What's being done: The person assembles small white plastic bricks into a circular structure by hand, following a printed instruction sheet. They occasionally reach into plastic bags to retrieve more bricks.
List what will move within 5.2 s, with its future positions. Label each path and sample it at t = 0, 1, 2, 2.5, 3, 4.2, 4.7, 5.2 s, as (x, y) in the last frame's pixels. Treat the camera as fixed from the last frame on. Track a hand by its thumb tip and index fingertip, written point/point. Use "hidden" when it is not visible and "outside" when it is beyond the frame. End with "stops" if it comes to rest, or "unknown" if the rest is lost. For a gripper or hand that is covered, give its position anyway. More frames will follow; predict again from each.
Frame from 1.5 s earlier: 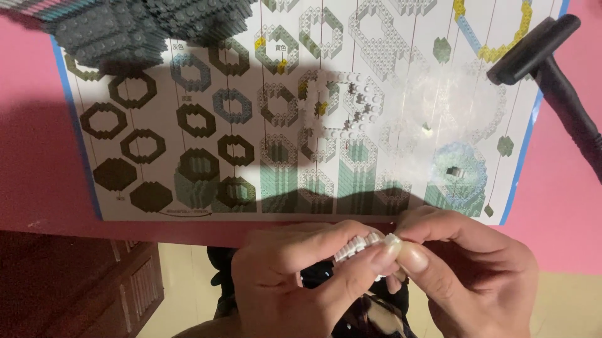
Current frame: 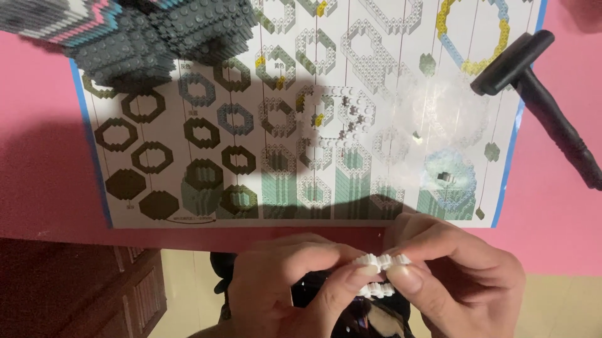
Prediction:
white brick partial ring: (378, 273) (351, 241) (293, 192) (302, 200) (314, 211) (344, 228) (346, 220) (360, 224)
left hand: (366, 263)/(357, 261) (329, 231)/(339, 200) (269, 181)/(283, 176) unknown
right hand: (392, 266)/(387, 266) (500, 188)/(519, 188) outside outside outside unknown

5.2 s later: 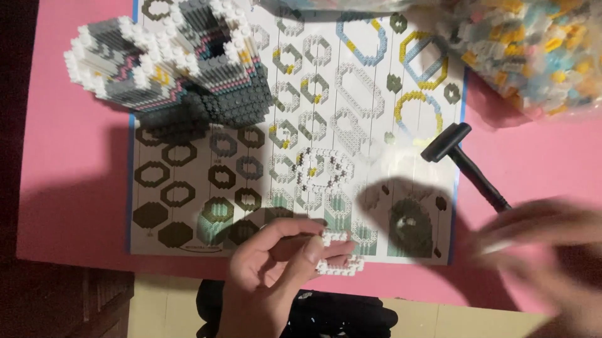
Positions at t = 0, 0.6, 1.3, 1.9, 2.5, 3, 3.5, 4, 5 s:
white brick partial ring: (337, 254) (336, 257) (347, 274) (350, 275) (351, 277) (351, 271) (345, 262) (335, 254) (342, 265)
small white brick: (489, 248) (377, 253) (364, 260) (367, 264) (367, 263) (365, 259) (351, 252) (341, 247) (359, 271)
left hand: (327, 224)/(330, 215) (337, 248)/(342, 232) (336, 251)/(357, 253) (338, 252)/(359, 256) (337, 249)/(359, 254) (337, 250)/(353, 250) (332, 251)/(355, 252) (322, 248)/(339, 248) (322, 254)/(342, 252)
right hand: (475, 241)/(471, 232) (379, 259)/(374, 248) (370, 259)/(364, 250) (371, 259)/(367, 253) (374, 260)/(370, 252) (368, 257)/(368, 249) (361, 254)/(360, 252) (354, 247)/(352, 247) (357, 267)/(359, 261)

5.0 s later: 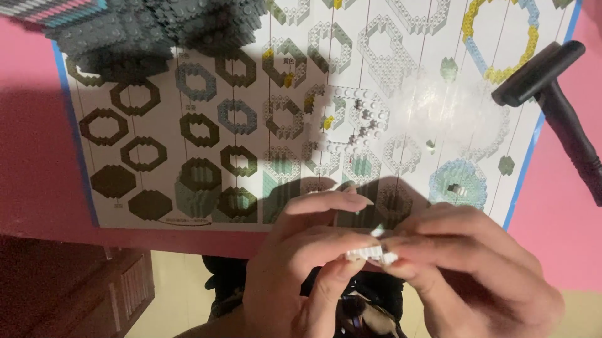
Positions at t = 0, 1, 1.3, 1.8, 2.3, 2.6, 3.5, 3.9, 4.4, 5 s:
white brick partial ring: (367, 254) (373, 277) (372, 280) (373, 283) (373, 281) (369, 278) (369, 262) (361, 281) (364, 312) (377, 261)
small white brick: (388, 257) (390, 259) (390, 260) (391, 259) (390, 259) (385, 257) (383, 260) (382, 276) hidden hidden
left hand: (342, 248)/(369, 239) (351, 246)/(374, 254) (350, 249)/(375, 260) (349, 250)/(373, 263) (351, 243)/(380, 273) (346, 245)/(368, 251) (359, 250)/(385, 254) (374, 271)/(376, 271) (346, 282)/(360, 290) (351, 235)/(363, 223)
right hand: (386, 252)/(388, 244) (391, 253)/(386, 241) (391, 254)/(385, 242) (393, 250)/(386, 240) (392, 251)/(386, 241) (387, 253)/(384, 239) (391, 262)/(387, 245) (387, 279)/(381, 264) (404, 312)/(414, 259) (435, 199)/(467, 191)

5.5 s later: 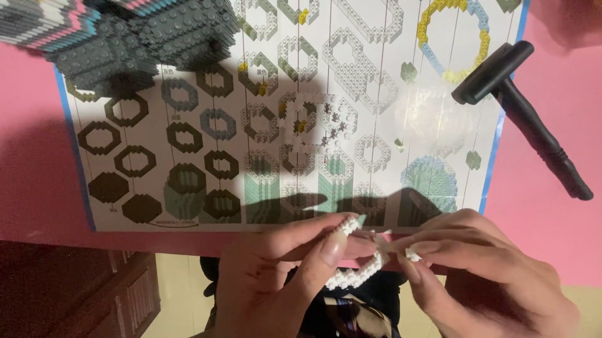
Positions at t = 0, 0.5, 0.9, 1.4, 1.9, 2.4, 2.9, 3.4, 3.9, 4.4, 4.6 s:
white brick partial ring: (352, 256) (348, 256) (350, 252) (347, 255) (348, 258) (348, 264) (348, 276) (348, 284) (340, 297) stops
small white brick: (413, 253) (376, 255) (351, 244) (349, 248) (358, 244) (361, 247) (362, 263) (361, 285) stops
left hand: (337, 237)/(352, 215) (336, 244)/(344, 226) (339, 241)/(348, 223) (336, 244)/(347, 219) (333, 248)/(344, 222) (337, 253)/(346, 229) (338, 270)/(348, 249) (338, 286)/(352, 267) (326, 294)/(339, 275) (334, 292)/(343, 277) (328, 290)/(343, 275)
right hand: (395, 266)/(411, 256) (364, 262)/(388, 249) (343, 263)/(362, 245) (347, 256)/(353, 241) (358, 248)/(364, 235) (357, 247)/(366, 239) (357, 268)/(368, 258) (356, 290)/(362, 274) (352, 292)/(357, 278) (352, 297)/(360, 279) (352, 297)/(360, 279)

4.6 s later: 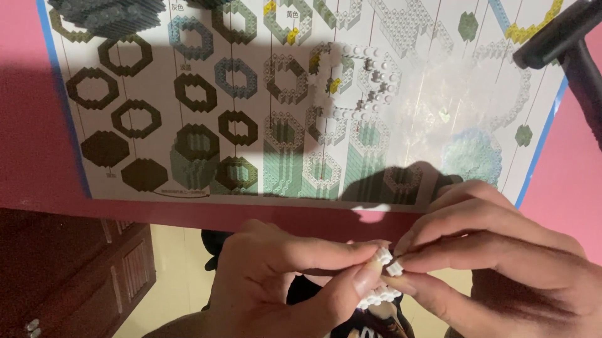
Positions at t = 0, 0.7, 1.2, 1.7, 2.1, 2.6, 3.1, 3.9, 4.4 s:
white brick partial ring: (379, 280) (376, 285) (376, 287) (374, 288) (372, 288) (369, 259) (370, 254) (376, 263) (374, 269)
small white brick: (394, 269) (390, 271) (391, 277) (388, 274) (387, 275) (387, 254) (385, 253) (396, 245) (398, 239)
left hand: (368, 270)/(384, 254) (363, 271)/(382, 253) (369, 272)/(388, 261) (361, 276)/(382, 255) (361, 275)/(382, 261) (362, 241)/(372, 225) (372, 245)/(370, 216) (369, 245)/(381, 220) (364, 245)/(376, 220)
right hand: (383, 277)/(395, 258) (381, 284)/(390, 261) (382, 286)/(393, 266) (380, 286)/(392, 268) (378, 281)/(389, 265) (378, 262)/(392, 247) (367, 268)/(395, 242) (391, 248)/(394, 234) (402, 241)/(403, 228)

